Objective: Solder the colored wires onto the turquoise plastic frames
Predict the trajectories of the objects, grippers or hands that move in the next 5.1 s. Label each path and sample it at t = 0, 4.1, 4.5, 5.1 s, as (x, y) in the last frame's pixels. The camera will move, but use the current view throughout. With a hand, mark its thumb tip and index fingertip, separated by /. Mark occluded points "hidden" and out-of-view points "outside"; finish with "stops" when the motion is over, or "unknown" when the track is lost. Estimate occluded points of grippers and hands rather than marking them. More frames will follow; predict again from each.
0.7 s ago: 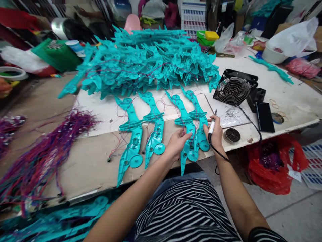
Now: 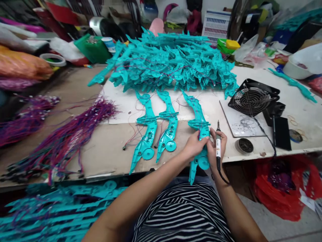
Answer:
white soldering iron: (218, 145) (200, 126) (196, 119) (188, 122)
right hand: (206, 138)/(215, 133) (188, 119)/(190, 117) (186, 109)/(187, 110) (185, 115)/(182, 110)

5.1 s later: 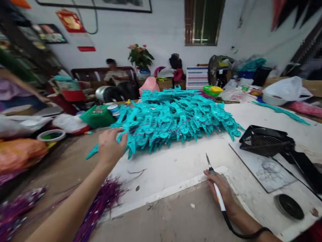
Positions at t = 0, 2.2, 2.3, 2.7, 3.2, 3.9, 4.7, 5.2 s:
white soldering iron: (217, 192) (210, 107) (209, 111) (213, 111) (276, 114) (235, 212) (216, 115) (261, 130)
turquoise plastic frame: hidden hidden hidden (196, 109) (189, 116) (194, 202) (193, 191) (193, 191)
turquoise plastic frame: hidden (205, 98) (202, 96) (208, 83) (263, 64) (215, 188) (216, 185) (216, 185)
turquoise plastic frame: hidden hidden hidden hidden hidden hidden (218, 109) (247, 106)
right hand: (209, 180)/(205, 175) (212, 104)/(209, 100) (211, 107)/(207, 104) (213, 103)/(211, 101) (256, 106)/(270, 101) (226, 207)/(223, 196) (220, 111)/(216, 109) (252, 132)/(256, 122)

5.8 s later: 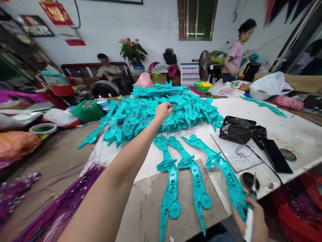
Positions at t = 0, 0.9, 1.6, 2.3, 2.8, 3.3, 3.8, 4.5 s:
white soldering iron: (250, 215) (212, 180) (196, 156) (199, 171) (206, 201) (202, 200) (204, 205) (203, 197)
turquoise plastic frame: (223, 168) (202, 159) stops
red and purple wire: (169, 109) (165, 152) (160, 180) (163, 160) (162, 161) (165, 159) stops
left hand: (171, 108)/(173, 109) (154, 147)/(148, 153) (139, 220)/(141, 221) (164, 186)/(164, 188) (168, 183)/(168, 185) (170, 182)/(170, 183) stops
right hand: (234, 205)/(241, 198) (203, 170)/(206, 166) (177, 165)/(178, 158) (186, 163)/(181, 158) (191, 191)/(184, 189) (188, 191)/(182, 187) (188, 194)/(181, 190) (189, 187)/(183, 181)

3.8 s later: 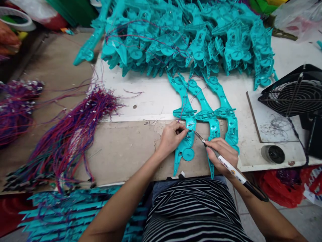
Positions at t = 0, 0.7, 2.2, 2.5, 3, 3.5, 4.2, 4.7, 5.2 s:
white soldering iron: (229, 165) (233, 160) (227, 174) (225, 175) (228, 174) (234, 150) (219, 141) (230, 139) (229, 129)
turquoise plastic frame: (189, 120) (189, 120) (189, 120) (189, 120) (189, 120) (189, 120) (189, 120) (168, 131) (167, 136)
red and purple wire: (183, 108) (183, 108) (181, 111) (180, 111) (180, 111) (181, 111) (181, 103) (168, 110) (156, 116)
left hand: (186, 130)/(186, 131) (185, 130)/(186, 132) (183, 137)/(184, 139) (183, 137)/(184, 139) (183, 137)/(184, 139) (183, 138)/(184, 139) (195, 134)/(189, 119) (171, 141)/(165, 128) (176, 103)/(177, 105)
right hand: (208, 149)/(203, 144) (213, 144)/(210, 137) (205, 155)/(198, 155) (204, 156)/(197, 156) (206, 155)/(199, 154) (218, 138)/(218, 129) (210, 133)/(209, 122) (219, 129)/(219, 118) (224, 123)/(224, 114)

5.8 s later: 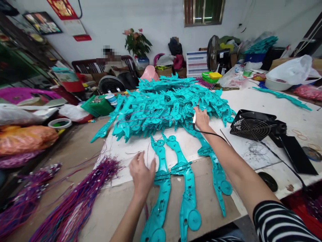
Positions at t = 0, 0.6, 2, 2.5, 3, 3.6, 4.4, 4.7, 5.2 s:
white soldering iron: (195, 118) (207, 109) hidden (232, 178) (226, 148) (218, 142) (224, 135) (222, 166) (212, 176)
turquoise plastic frame: (212, 156) (208, 158) (202, 158) stops
turquoise plastic frame: hidden (217, 101) hidden (222, 153) stops
red and purple wire: hidden hidden (128, 121) (121, 101) (152, 101) (125, 104) (171, 118) (186, 137) (153, 170)
left hand: (155, 158)/(151, 153) (222, 198)/(222, 180) (125, 122)/(125, 122) (111, 93)/(113, 94) (145, 87)/(148, 87) (105, 86)/(112, 88) (152, 109)/(152, 111) (196, 104)/(197, 124) (158, 177)/(167, 165)
right hand: (195, 114)/(193, 110) (210, 105)/(203, 100) unknown

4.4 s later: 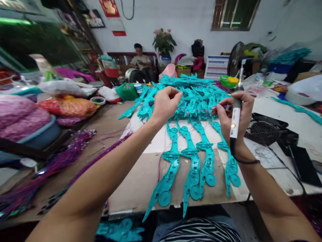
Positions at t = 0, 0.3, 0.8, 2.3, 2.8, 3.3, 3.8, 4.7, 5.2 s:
white soldering iron: (235, 118) (233, 126) (222, 145) (281, 176) (291, 173) (295, 169) (277, 176) (235, 194) (236, 192)
red and purple wire: (196, 102) (211, 108) (184, 128) (191, 154) (194, 148) stops
left hand: (182, 95)/(181, 97) (223, 87)/(218, 105) (187, 132)/(192, 129) (198, 167)/(193, 173) (194, 167)/(188, 169) (198, 166)/(192, 167) (198, 165)/(197, 167) stops
right hand: (218, 105)/(232, 97) (211, 112)/(226, 106) (202, 148)/(207, 131) (263, 158)/(258, 156) (271, 157)/(268, 156) (277, 156)/(273, 156) unknown

